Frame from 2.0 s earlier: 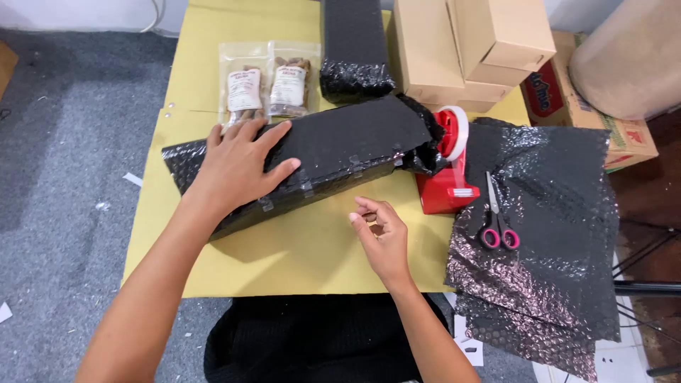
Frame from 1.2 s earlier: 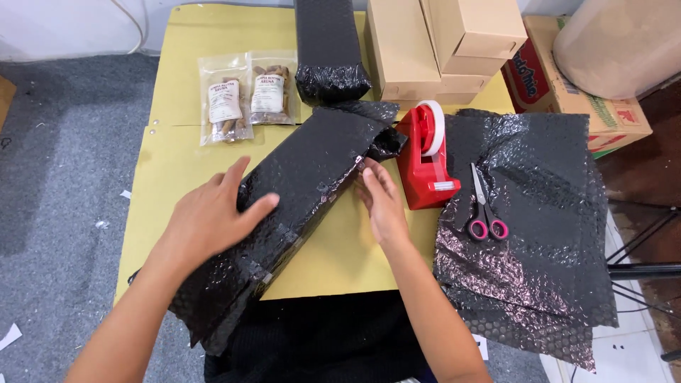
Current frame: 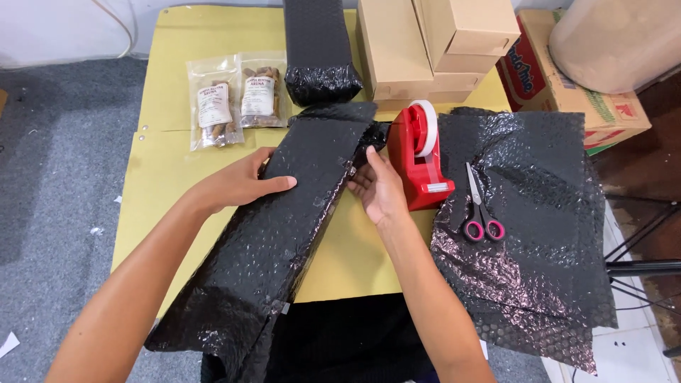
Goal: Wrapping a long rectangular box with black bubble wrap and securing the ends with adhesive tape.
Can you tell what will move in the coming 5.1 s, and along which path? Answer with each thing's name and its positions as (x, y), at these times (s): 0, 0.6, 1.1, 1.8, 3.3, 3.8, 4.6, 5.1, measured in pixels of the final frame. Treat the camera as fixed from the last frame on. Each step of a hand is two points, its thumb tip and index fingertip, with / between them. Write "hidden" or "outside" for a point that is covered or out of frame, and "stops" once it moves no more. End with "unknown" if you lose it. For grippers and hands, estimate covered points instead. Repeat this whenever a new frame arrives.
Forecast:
long box wrapped in black bubble wrap: (279, 221) (299, 223) (327, 220) (327, 203) (254, 193) (241, 189) stops
left hand: (300, 182)/(285, 155) (311, 156)/(298, 145) (309, 134)/(307, 138) (319, 140)/(312, 113) (311, 227)/(324, 164) (285, 241)/(305, 183) stops
right hand: (367, 147)/(371, 149) (352, 140)/(368, 133) (363, 129)/(354, 135) (353, 132)/(367, 124) (390, 210)/(391, 209) (378, 224)/(381, 210) (378, 190)/(392, 178) (378, 200)/(366, 183)

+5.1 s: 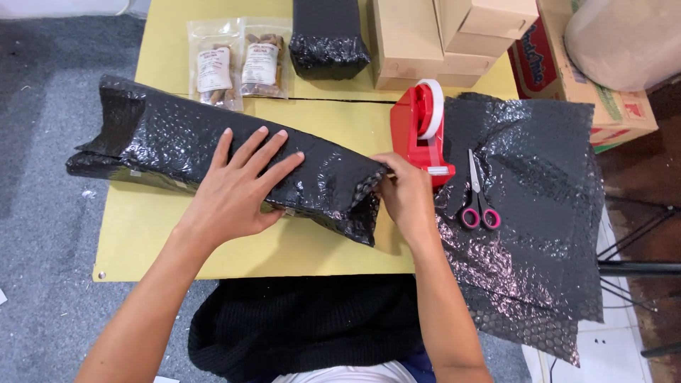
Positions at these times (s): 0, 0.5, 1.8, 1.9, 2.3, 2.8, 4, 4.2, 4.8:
long box wrapped in black bubble wrap: (236, 152) (235, 156) (242, 161) (241, 161) (240, 161) (242, 161) (244, 168) (243, 168) (287, 138)
left hand: (279, 216)/(301, 158) (287, 229)/(300, 156) (380, 267)/(389, 252) (387, 267)/(395, 248) (387, 256)/(375, 262) (399, 268)/(405, 257) (282, 198)/(217, 195) (290, 216)/(220, 207) (280, 182)/(244, 136)
right hand: (376, 178)/(367, 159) (404, 183)/(404, 163) (375, 220)/(406, 208) (375, 220)/(404, 208) (375, 221)/(403, 210) (385, 218)/(406, 210) (304, 160)/(301, 148) (305, 181)/(298, 161) (330, 186)/(330, 162)

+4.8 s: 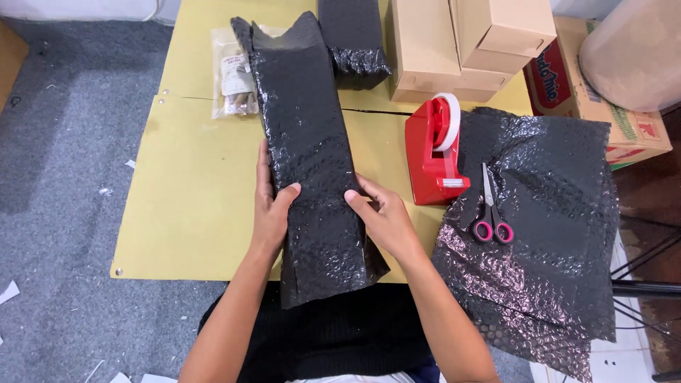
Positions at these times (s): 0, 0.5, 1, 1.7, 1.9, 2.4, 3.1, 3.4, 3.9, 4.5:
long box wrapped in black bubble wrap: (304, 144) (299, 119) (300, 110) (299, 109) stops
left hand: (295, 187)/(262, 140) (281, 158)/(251, 108) (284, 144)/(254, 99) (273, 222)/(283, 214) (283, 207)/(290, 210) (295, 206)/(304, 207) (297, 260)/(297, 248) (303, 275)/(307, 281) (321, 276)/(328, 256) (285, 286)/(269, 278)
right hand: (345, 193)/(344, 169) (331, 171)/(332, 147) (332, 164)/(340, 136) (349, 204)/(342, 198) (343, 202)/(335, 196) (335, 201)/(326, 199) (328, 261)/(335, 228) (330, 254)/(352, 231) (333, 239)/(306, 233) (336, 247)/(353, 215)

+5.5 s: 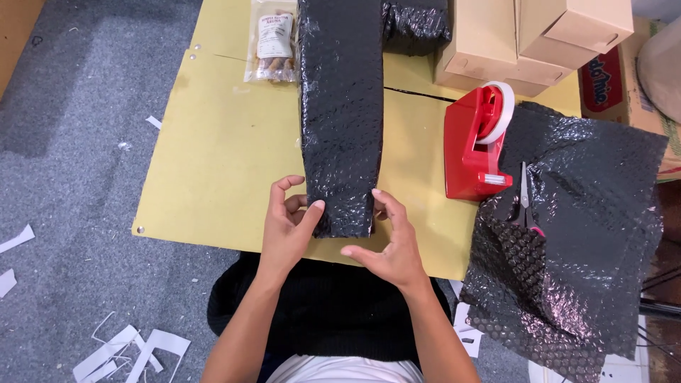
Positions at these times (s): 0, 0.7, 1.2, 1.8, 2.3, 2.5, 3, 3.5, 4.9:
left hand: (316, 208)/(300, 183) (324, 191)/(323, 184) (323, 179)/(321, 177) (322, 171)/(316, 156) (320, 173)/(322, 170) (292, 185)/(305, 171) (320, 193)/(307, 187) (312, 193)/(310, 194) (308, 177)/(312, 181)
right hand: (339, 251)/(377, 191) (365, 192)/(378, 176) (360, 180)/(380, 165) (361, 175)/(380, 161) (355, 174)/(375, 159) (357, 174)/(375, 159) (361, 173)/(375, 160) (363, 173)/(376, 159) (363, 178)/(379, 164)

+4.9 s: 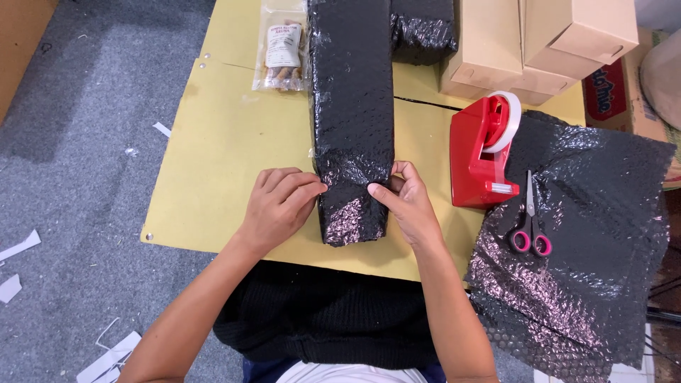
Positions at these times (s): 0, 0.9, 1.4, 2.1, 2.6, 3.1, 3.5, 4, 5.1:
left hand: (316, 185)/(321, 189) (336, 190)/(342, 192) (337, 191)/(344, 192) (324, 195)/(345, 193) (323, 206)/(322, 209) (325, 216)/(319, 222) (324, 219)/(315, 223) (320, 215)/(310, 216) (319, 210)/(306, 220)
right hand: (370, 186)/(386, 172) (374, 189)/(390, 173) (381, 200)/(373, 186) (379, 208)/(359, 203) (376, 211)/(366, 207) (378, 215)/(367, 207) (380, 212)/(368, 207) (370, 216)/(361, 207) (376, 206)/(372, 195)

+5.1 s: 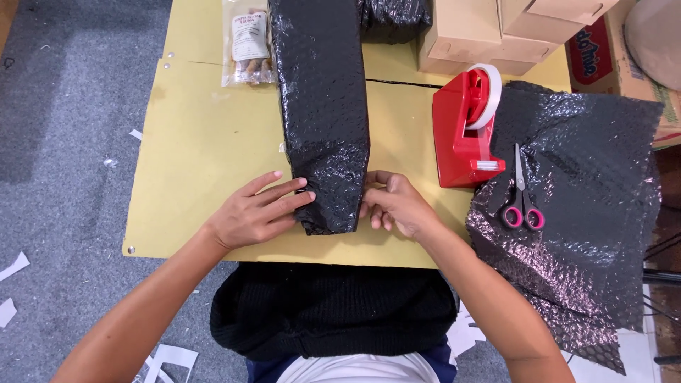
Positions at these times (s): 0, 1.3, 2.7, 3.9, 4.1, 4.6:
right hand: (361, 197)/(357, 187) (366, 206)/(360, 211) (365, 206)/(371, 215) (364, 207)/(371, 215) (364, 209)/(369, 215) (361, 205)/(356, 207)

